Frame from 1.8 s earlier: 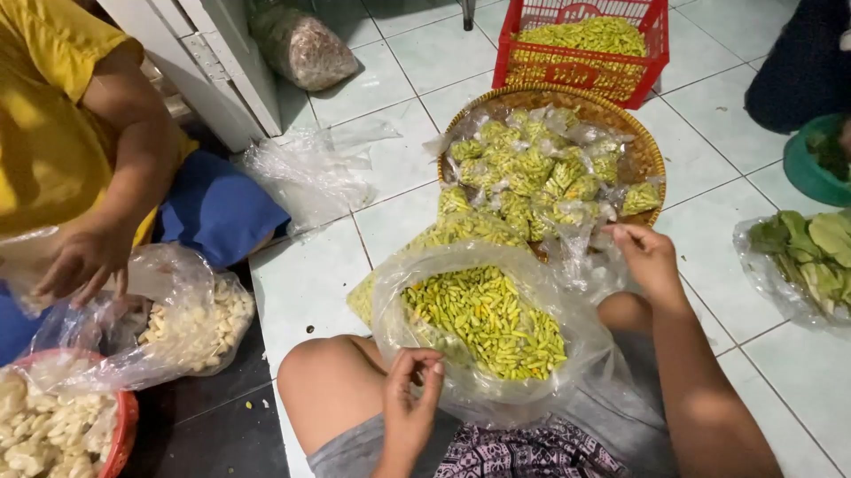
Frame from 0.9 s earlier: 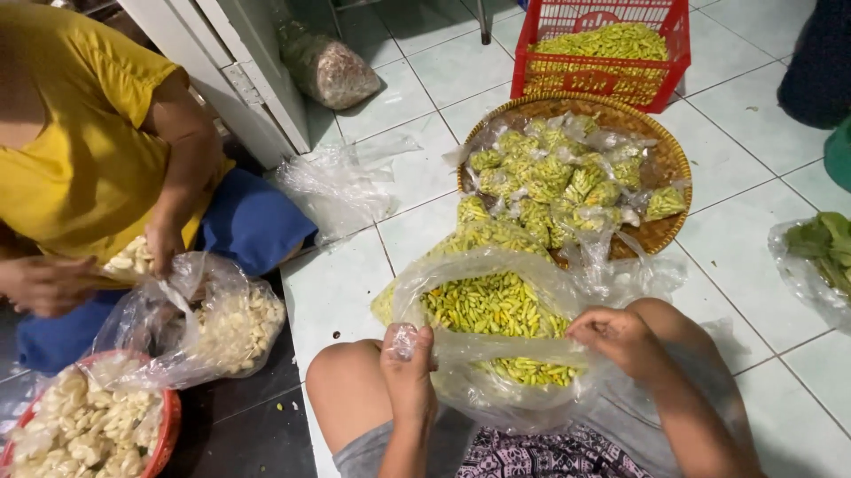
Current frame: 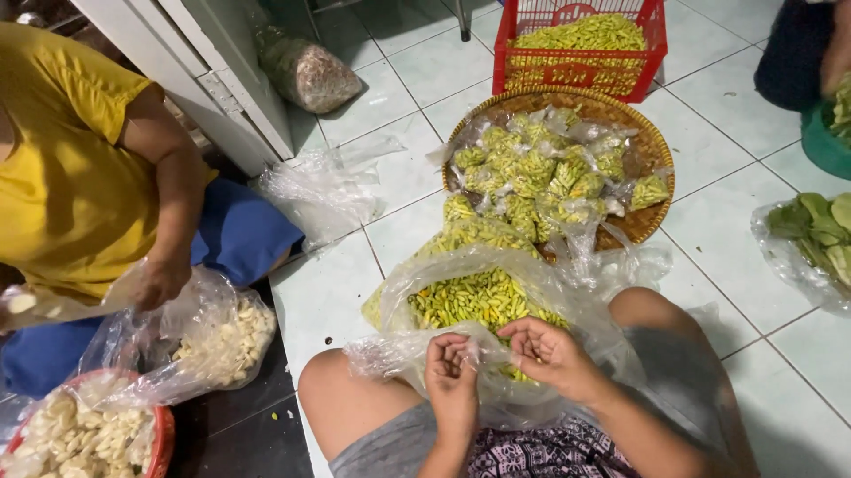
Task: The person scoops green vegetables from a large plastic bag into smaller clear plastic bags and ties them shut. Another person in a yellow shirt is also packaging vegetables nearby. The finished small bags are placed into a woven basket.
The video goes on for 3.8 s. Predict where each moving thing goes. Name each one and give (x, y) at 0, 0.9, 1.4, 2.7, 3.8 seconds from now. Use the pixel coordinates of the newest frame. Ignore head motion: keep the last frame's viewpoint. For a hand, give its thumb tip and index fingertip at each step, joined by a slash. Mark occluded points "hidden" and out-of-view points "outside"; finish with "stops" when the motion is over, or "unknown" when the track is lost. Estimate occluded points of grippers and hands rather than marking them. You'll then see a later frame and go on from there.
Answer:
small clear plastic bag: (425, 351) (474, 302) (479, 324) (498, 347) (485, 353)
left hand: (477, 349)/(465, 340) (492, 371)/(480, 352) (502, 363)/(495, 364) (503, 366)/(495, 354) (490, 386)/(491, 382)
right hand: (514, 362)/(501, 338) (503, 351)/(507, 350) (511, 351)/(508, 337) (514, 340)/(507, 332) (473, 304)/(469, 304)

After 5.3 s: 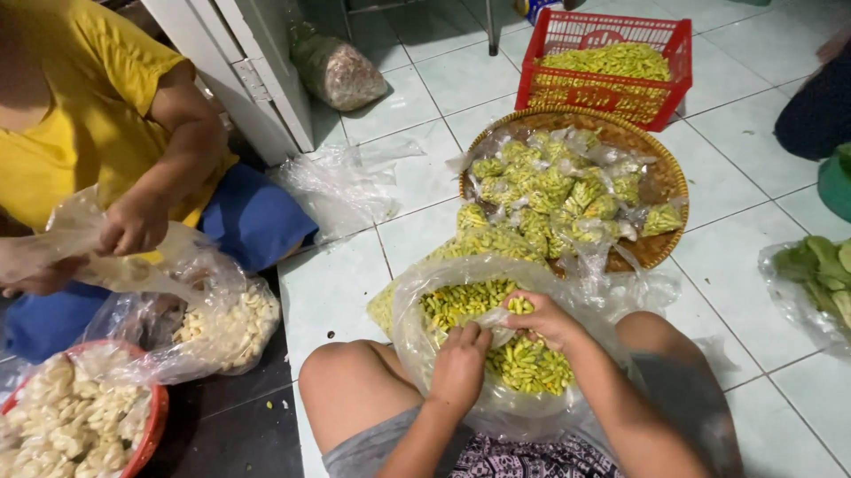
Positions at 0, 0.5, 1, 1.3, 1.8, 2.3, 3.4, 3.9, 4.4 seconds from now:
small clear plastic bag: (492, 323) (491, 325) (499, 326) (497, 325) (479, 306) (486, 309) (466, 300) (480, 307) (482, 312)
left hand: (478, 355)/(488, 339) (486, 354)/(493, 338) (505, 346)/(495, 358) (510, 343)/(501, 348) (493, 335)/(488, 331) (489, 339)/(488, 335) (471, 324)/(467, 320) (480, 334)/(481, 324) (491, 335)/(486, 334)
right hand: (504, 322)/(503, 307) (524, 279)/(525, 286) (509, 291)/(509, 291) (526, 283)/(505, 303) (483, 313)/(484, 286) (496, 318)/(489, 292) (510, 300)/(511, 296) (526, 283)/(517, 285) (499, 283)/(488, 278)

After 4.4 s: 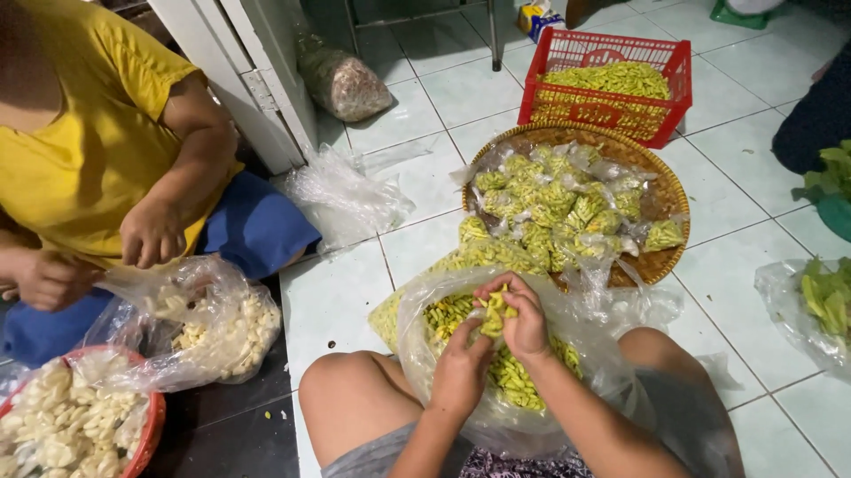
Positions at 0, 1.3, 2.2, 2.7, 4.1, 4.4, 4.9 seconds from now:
small clear plastic bag: (484, 325) (485, 318) (474, 304) (486, 291) (504, 307) stops
left hand: (492, 349)/(487, 348) (486, 343)/(484, 339) (474, 326)/(470, 327) (474, 322)/(480, 303) (491, 329)/(502, 326) (494, 330)/(504, 327) (496, 323)/(500, 321)
right hand: (501, 297)/(490, 292) (494, 313)/(495, 307) (485, 348)/(495, 333) (476, 366)/(478, 348) (531, 246)/(520, 253) (511, 262)/(506, 261) (507, 276)/(492, 280)

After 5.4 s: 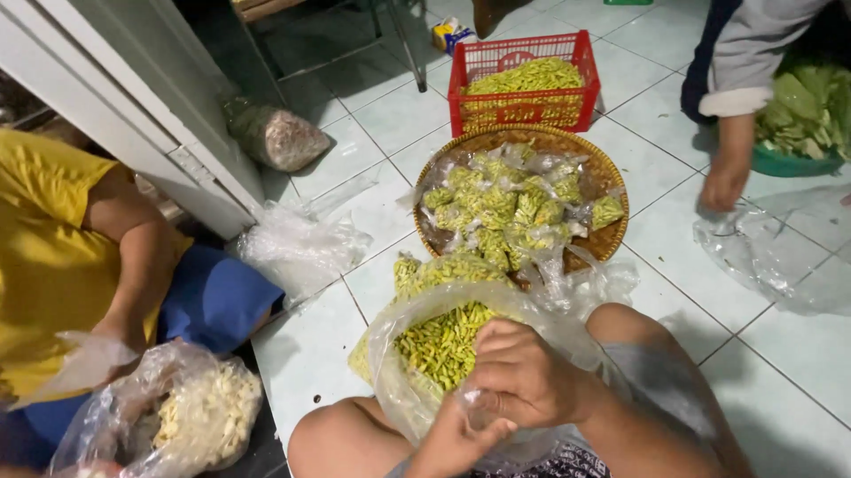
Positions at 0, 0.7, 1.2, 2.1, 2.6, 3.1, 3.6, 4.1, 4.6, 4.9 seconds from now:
small clear plastic bag: (476, 401) (524, 366) (479, 379) (471, 371) (478, 377) (483, 381) (480, 381) (478, 383) (478, 376) (473, 373)
left hand: (515, 418)/(507, 409) (491, 418)/(491, 418) (448, 401)/(474, 413) (477, 379)/(471, 372) (480, 394)/(473, 387) (479, 398)/(480, 386) (475, 392)/(478, 381) (478, 387)/(482, 379) (469, 378)/(471, 367) (468, 369)/(473, 366)
right hand: (470, 409)/(471, 393) (577, 297)/(578, 306) (475, 395)/(481, 403) (490, 367)/(486, 370) (473, 374)/(481, 366) (481, 372)/(486, 371) (481, 376)/(476, 368) (479, 382)/(471, 373) (482, 371)/(479, 353) (478, 371)/(477, 353)

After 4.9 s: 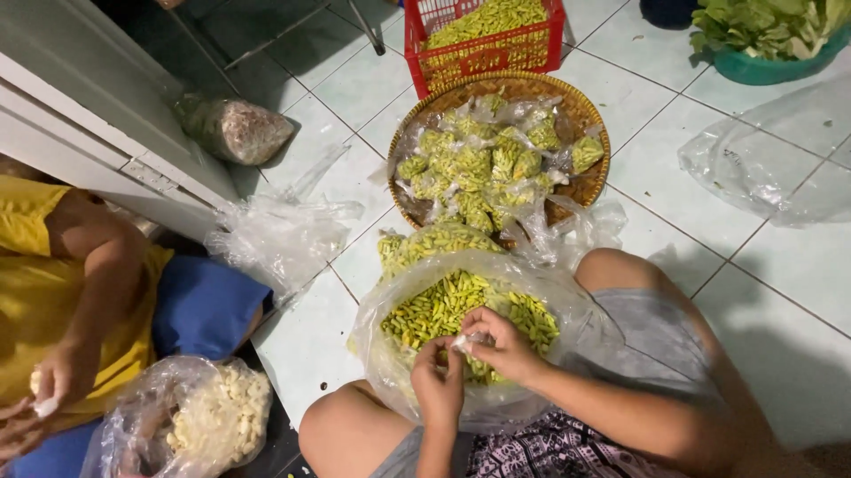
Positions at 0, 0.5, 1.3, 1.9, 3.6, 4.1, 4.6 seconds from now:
small clear plastic bag: (465, 348) (467, 347) (463, 363) (519, 195) hidden hidden hidden
small clear plastic bag: hidden hidden hidden hidden hidden (703, 248) (513, 362)
bunch of empty clear plastic bags: (577, 234) (577, 234) (577, 234) (558, 240) (726, 225) (747, 226) (747, 226)
left hand: (455, 347)/(461, 344) (454, 348)/(456, 339) (450, 349)/(449, 355) (396, 407)/(399, 403) unknown
right hand: (467, 347)/(462, 330) (468, 346)/(465, 335) (460, 355)/(464, 358) (548, 245)/(580, 185) (675, 264)/(668, 252) (724, 259)/(723, 242) (552, 377)/(554, 369)

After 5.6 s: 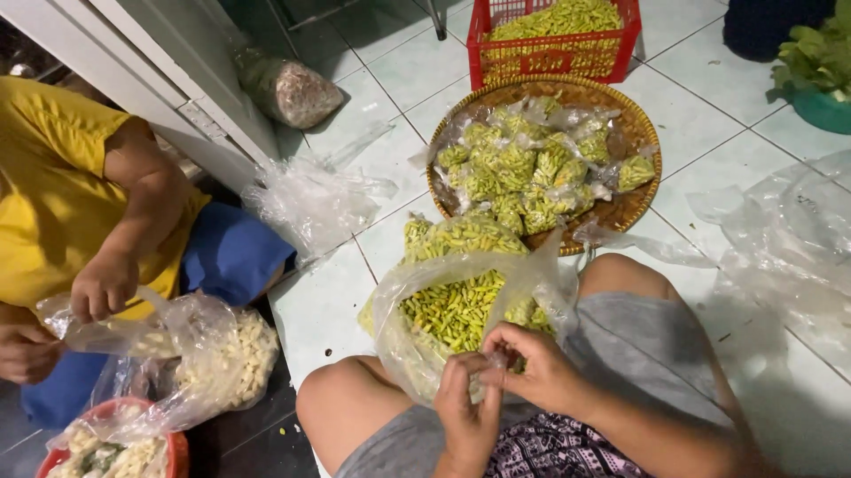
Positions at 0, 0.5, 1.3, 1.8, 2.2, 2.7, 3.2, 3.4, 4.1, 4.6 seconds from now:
large clear plastic bag of green chilies: (465, 321) (465, 321) (465, 321) (465, 321) (465, 321) (465, 321) (465, 321) (476, 333) (481, 311) (492, 319)
small clear plastic bag: (513, 312) (510, 310) (462, 320) (471, 341) (473, 353) (477, 356) (476, 342) (488, 360) (481, 388) (470, 349)
left hand: (493, 367)/(487, 365) (487, 372)/(485, 373) (469, 363)/(465, 362) (473, 368)/(469, 368) (468, 360)/(460, 354) (468, 360)/(465, 356) (476, 364)/(476, 355) (467, 383)/(472, 368) (449, 413)/(461, 399) (478, 377)/(474, 364)
right hand: (486, 373)/(488, 360) (514, 344)/(510, 341) (489, 365)/(490, 353) (498, 362)/(497, 355) (492, 373)/(485, 351) (496, 369)/(488, 355) (492, 346)/(477, 341) (526, 316)/(546, 286) (577, 250)/(579, 254) (487, 369)/(482, 362)

